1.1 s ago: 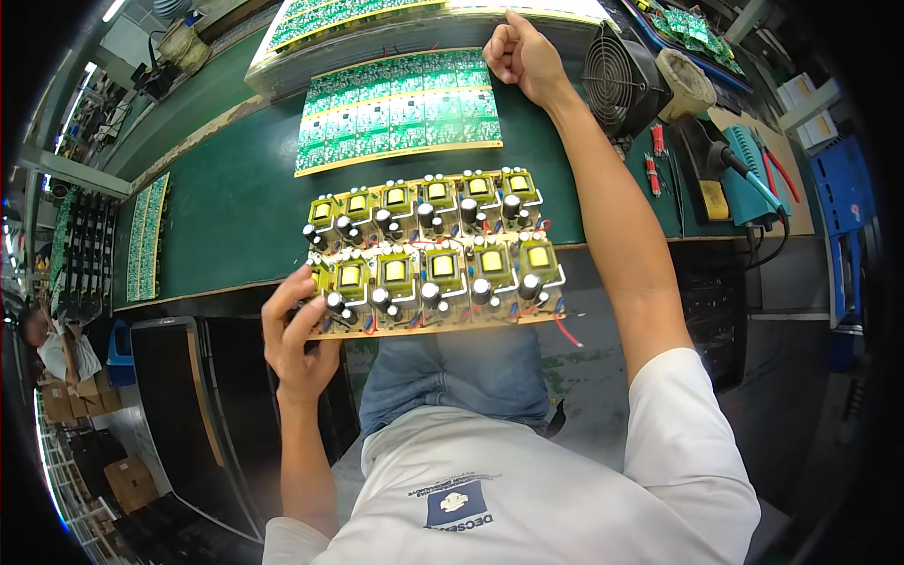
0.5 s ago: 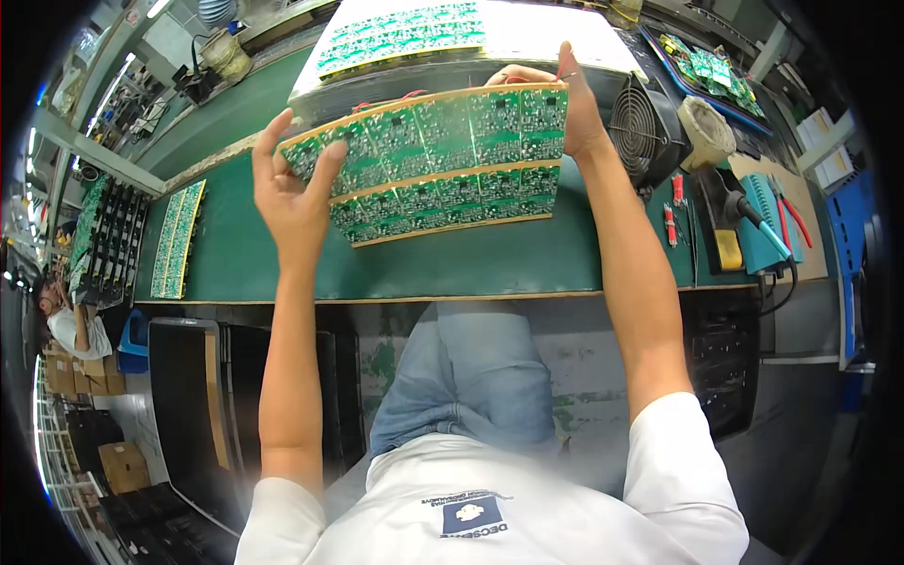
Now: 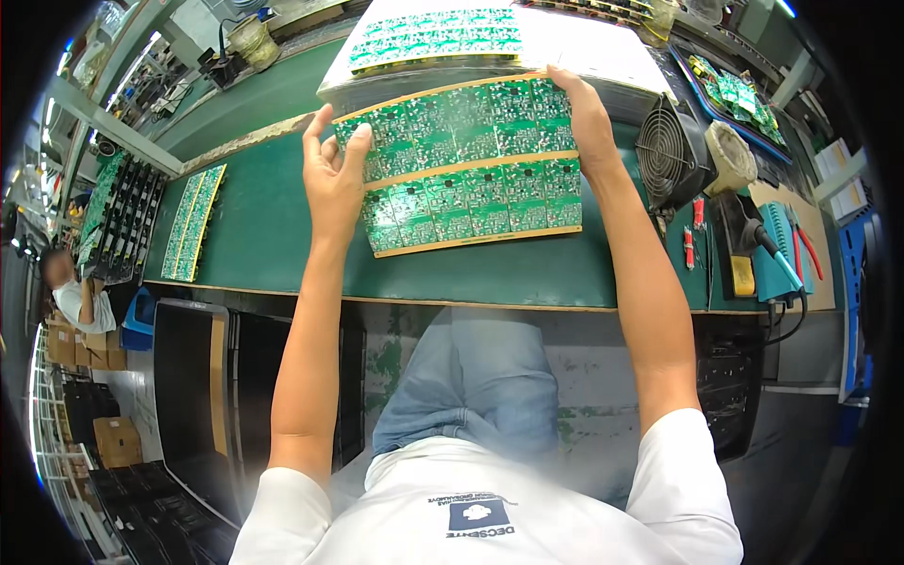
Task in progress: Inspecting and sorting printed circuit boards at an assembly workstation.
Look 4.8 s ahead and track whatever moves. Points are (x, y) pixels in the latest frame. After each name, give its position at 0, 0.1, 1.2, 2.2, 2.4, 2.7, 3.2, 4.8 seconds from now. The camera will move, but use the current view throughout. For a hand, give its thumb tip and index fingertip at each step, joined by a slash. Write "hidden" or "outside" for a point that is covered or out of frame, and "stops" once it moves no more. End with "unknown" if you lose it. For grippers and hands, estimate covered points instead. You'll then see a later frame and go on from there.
green circuit board panel with components: (465, 167) (465, 166) (453, 162) (172, 212) (179, 209) (184, 211) stops
left hand: (362, 136)/(329, 115) (350, 147)/(328, 129) (341, 178)/(352, 189) (144, 259)/(152, 260) (152, 253)/(161, 255) (155, 260)/(164, 267) (175, 269)/(181, 281) (341, 6)/(350, 16)
right hand: (562, 70)/(533, 75) (561, 70)/(534, 75) (574, 65)/(539, 78) (587, 69)/(549, 87) (586, 70)/(549, 87) (587, 70)/(550, 86) (587, 71)/(552, 88) (577, 72)/(549, 94)

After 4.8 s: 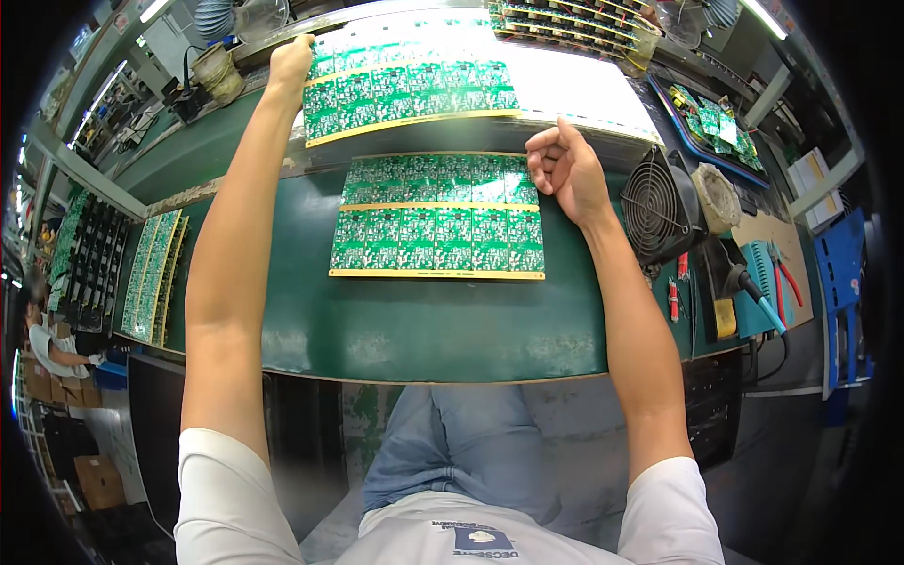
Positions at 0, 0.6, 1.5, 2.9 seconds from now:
green circuit board panel with components: (408, 76) (416, 212) (454, 261) (457, 262)
left hand: (308, 39)/(317, 50) (260, 145)/(276, 145) (323, 151)/(331, 159) (329, 143)/(351, 169)
right hand: (565, 121)/(534, 146) (567, 121)/(534, 144) (557, 127)/(518, 161) (568, 122)/(516, 154)

